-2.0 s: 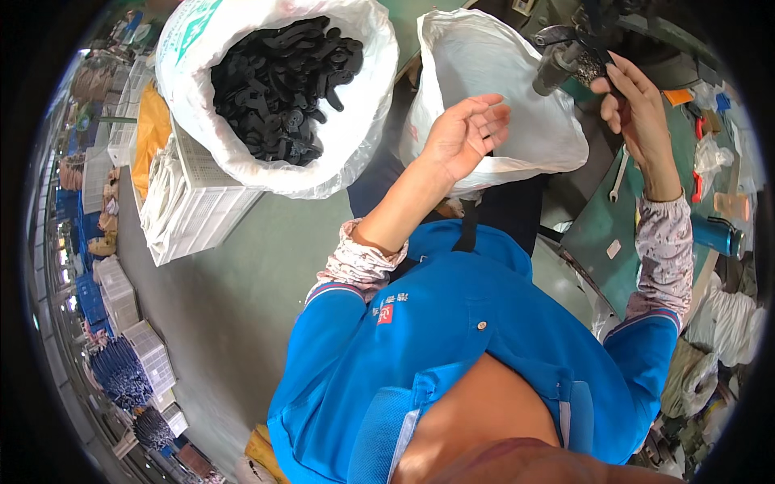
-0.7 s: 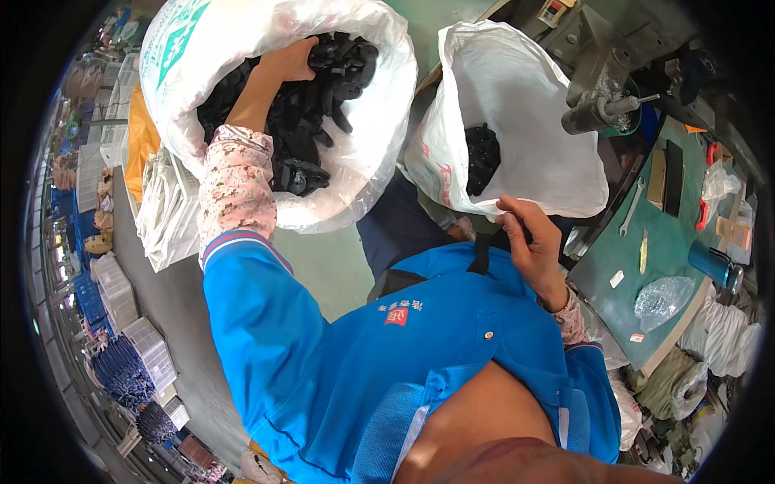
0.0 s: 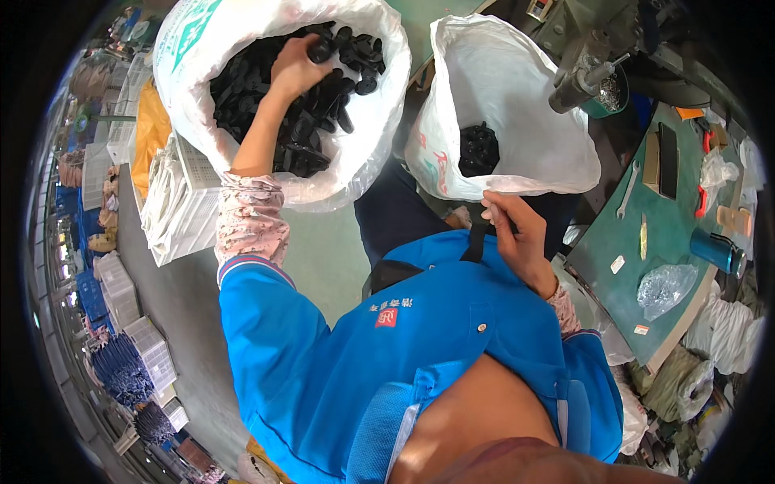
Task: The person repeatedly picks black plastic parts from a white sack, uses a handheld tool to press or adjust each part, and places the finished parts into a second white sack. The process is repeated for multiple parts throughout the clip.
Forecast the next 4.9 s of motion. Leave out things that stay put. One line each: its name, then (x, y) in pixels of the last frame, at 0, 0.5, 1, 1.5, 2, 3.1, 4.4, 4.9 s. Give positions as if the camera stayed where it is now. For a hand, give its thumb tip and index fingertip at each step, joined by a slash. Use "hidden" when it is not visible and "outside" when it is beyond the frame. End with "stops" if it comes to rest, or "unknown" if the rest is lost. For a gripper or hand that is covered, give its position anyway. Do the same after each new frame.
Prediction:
bunch of black plastic parts: (318, 50) (291, 90) (338, 98) (352, 100) (427, 105) (491, 106) (492, 119) (506, 125)
black plastic hinge part: hidden hidden hidden hidden (480, 128) (627, 86) hidden hidden
black plastic hinge part: hidden hidden hidden hidden hidden hidden (559, 148) (603, 121)
left hand: (328, 64)/(319, 39) (279, 70)/(285, 68) (330, 86)/(342, 75) (350, 86)/(358, 72) (415, 90)/(462, 83) (511, 119)/(519, 103) (511, 130)/(524, 109) (513, 137)/(533, 121)
right hand: (493, 209)/(488, 195) (485, 210)/(479, 196) (364, 124)/(383, 99) (385, 115)/(394, 116) (491, 155)/(469, 138) (626, 35)/(610, 33) (558, 158)/(552, 130) (607, 134)/(610, 104)

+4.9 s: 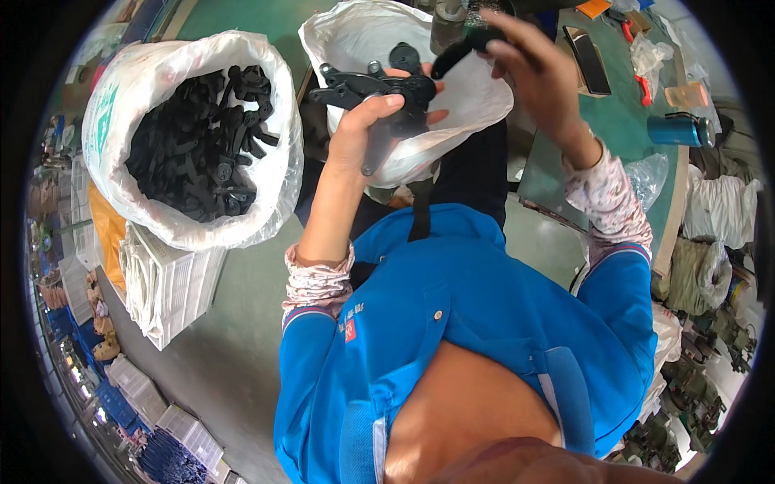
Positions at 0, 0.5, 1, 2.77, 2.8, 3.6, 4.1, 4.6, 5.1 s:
bunch of black plastic parts: (385, 90) (374, 87) (389, 96) (391, 92) (393, 94) (396, 109) (388, 100) (387, 93) (400, 102)
black plastic hinge part: (478, 41) (504, 8) (433, 12) hidden hidden hidden hidden hidden hidden
black plastic hinge part: hidden hidden hidden hidden hidden (435, 117) (479, 12) (469, 8) (435, 10)
left hand: (394, 97)/(414, 74) (377, 85)/(387, 58) (397, 100)/(430, 76) (385, 68)/(415, 68) (388, 68)/(418, 69) (396, 78)/(434, 85) (393, 77)/(404, 72) (382, 65)/(397, 69) (398, 64)/(429, 81)
right hand: (495, 53)/(483, 23) outside (458, 101)/(427, 89) (470, 65)/(458, 34) (467, 90)/(456, 52) (471, 153)/(447, 147) outside (478, 18)/(467, 9) (473, 121)/(455, 107)

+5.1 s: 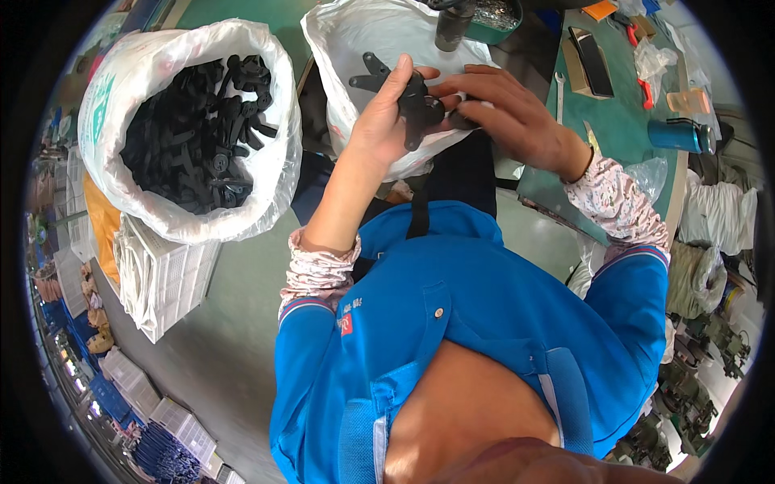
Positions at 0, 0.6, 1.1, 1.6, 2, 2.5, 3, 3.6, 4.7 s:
bunch of black plastic parts: (403, 97) (400, 94) (393, 86) (377, 78) (378, 83) (387, 86) hidden hidden hidden
black plastic hinge part: (460, 117) (471, 83) (466, 74) (494, 8) (438, 6) hidden hidden hidden hidden
black plastic hinge part: hidden hidden hidden hidden (420, 58) (452, 99) (517, 3) (515, 1) hidden
black plastic hinge part: hidden hidden hidden hidden hidden hidden (372, 85) (391, 83) (443, 134)
left hand: (402, 58)/(433, 77) (423, 108)/(428, 75) (434, 90)/(428, 76) (380, 62)/(410, 59) (386, 57)/(421, 57) (412, 68)/(426, 67) (392, 78)/(416, 74) (420, 86)/(437, 88) (302, 100)/(285, 80)
right hand: (477, 118)/(459, 103) (470, 72)/(456, 78) (471, 72)/(456, 56) outside (446, 85)/(453, 74) (448, 83)/(434, 65) outside outside (460, 138)/(446, 115)

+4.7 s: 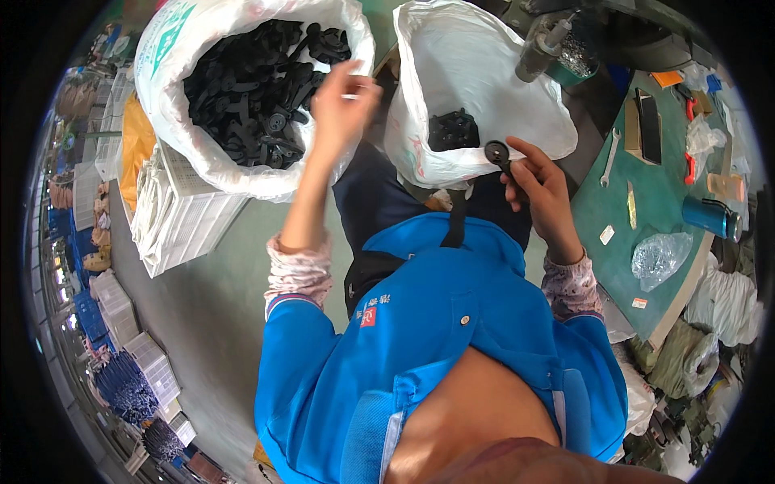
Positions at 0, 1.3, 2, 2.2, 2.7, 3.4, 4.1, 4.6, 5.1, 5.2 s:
bunch of black plastic parts: hidden (327, 103) (336, 118) (296, 87) (441, 130) (468, 109) (481, 96) (492, 127) (490, 141) (488, 123)
black plastic hinge part: (500, 157) (499, 162) (495, 163) (480, 161) (499, 104) (567, 62) hidden hidden hidden hidden
black plastic hinge part: hidden hidden hidden hidden hidden hidden (512, 129) (556, 93) (563, 55) (560, 39)
left hand: (372, 87)/(360, 63) (339, 99)/(318, 64) (321, 126)/(336, 107) (307, 98)/(305, 82) (451, 154)/(466, 146) (488, 87)/(491, 77) (509, 91)/(498, 71) (525, 137)/(523, 120) (518, 127)/(523, 114) (502, 107)/(511, 94)
right hand: (515, 165)/(506, 140) (505, 175)/(497, 154) (495, 167)/(486, 159) (481, 170)/(472, 152) (510, 108)/(474, 77) (591, 65)/(587, 50) (517, 116)/(520, 86) (560, 97)/(541, 73) (585, 43)/(571, 29) (597, 10)/outside

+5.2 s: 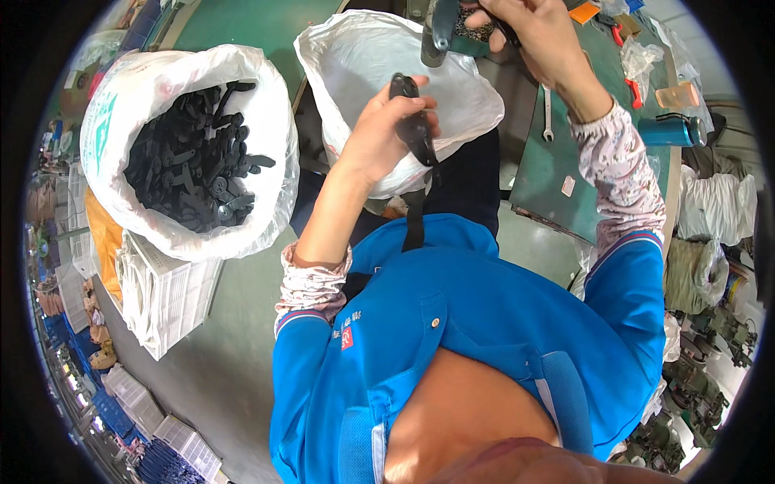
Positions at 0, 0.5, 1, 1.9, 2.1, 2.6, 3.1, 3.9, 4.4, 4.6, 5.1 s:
bunch of black plastic parts: (412, 119) (385, 92) (395, 96) hidden hidden hidden hidden hidden hidden hidden hidden
black plastic hinge part: hidden hidden (490, 64) (456, 12) hidden hidden hidden hidden hidden hidden hidden
black plastic hinge part: hidden hidden hidden (378, 77) (385, 75) (470, 82) (464, 16) (459, 0) hidden hidden hidden
left hand: (418, 99)/(426, 82) (379, 78)/(368, 49) (405, 86)/(400, 68) (387, 78)/(391, 68) (398, 78)/(395, 63) (371, 73)/(386, 64) (405, 78)/(411, 68) (298, 117)/(280, 101) (190, 131)/(148, 183) (199, 114)/(153, 156) (190, 131)/(156, 165)
right hand: outside (474, 72)/(448, 84) (492, 63)/(482, 41) outside (442, 89)/(439, 81) (466, 74)/(456, 61) outside (498, 6)/(483, 2) (442, 113)/(430, 82) (441, 150)/(433, 122) (446, 151)/(437, 135)

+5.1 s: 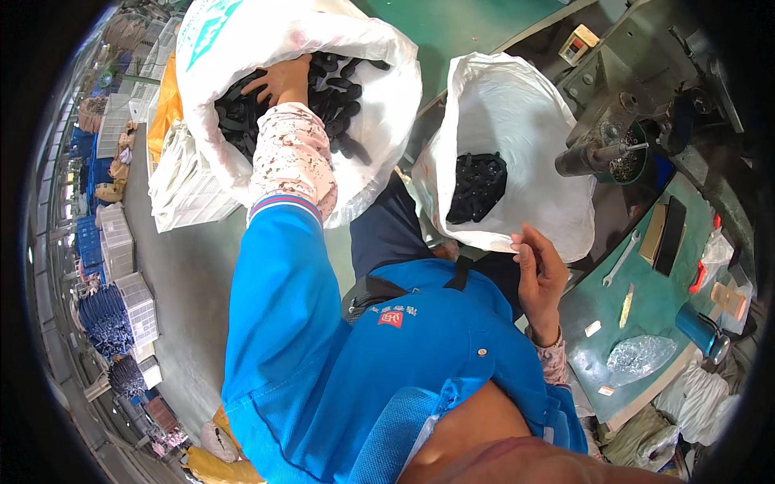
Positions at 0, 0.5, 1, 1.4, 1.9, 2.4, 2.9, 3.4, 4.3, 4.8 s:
bunch of black plastic parts: hidden hidden hidden hidden hidden (302, 61) (306, 106) (377, 134) (508, 180) (506, 174)
black plastic hinge part: hidden hidden hidden hidden hidden hidden hidden (423, 141) (580, 188) (642, 170)
left hand: (307, 58)/(257, 69) (311, 75)/(257, 62) (305, 84)/(286, 61) (314, 88)/(303, 44) (324, 105)/(325, 75) (318, 72)/(311, 50) (292, 92)/(304, 72) (343, 126)/(377, 99) (507, 164)/(534, 141) (505, 166)/(522, 141)
right hand: (523, 248)/(525, 228) (527, 254)/(526, 238) (513, 255)/(510, 238) (512, 260)/(511, 244) (501, 261)/(498, 247) (494, 258)/(493, 243) (484, 236)/(481, 221) (456, 168)/(446, 152) (586, 199)/(589, 175) (668, 125)/(652, 120)

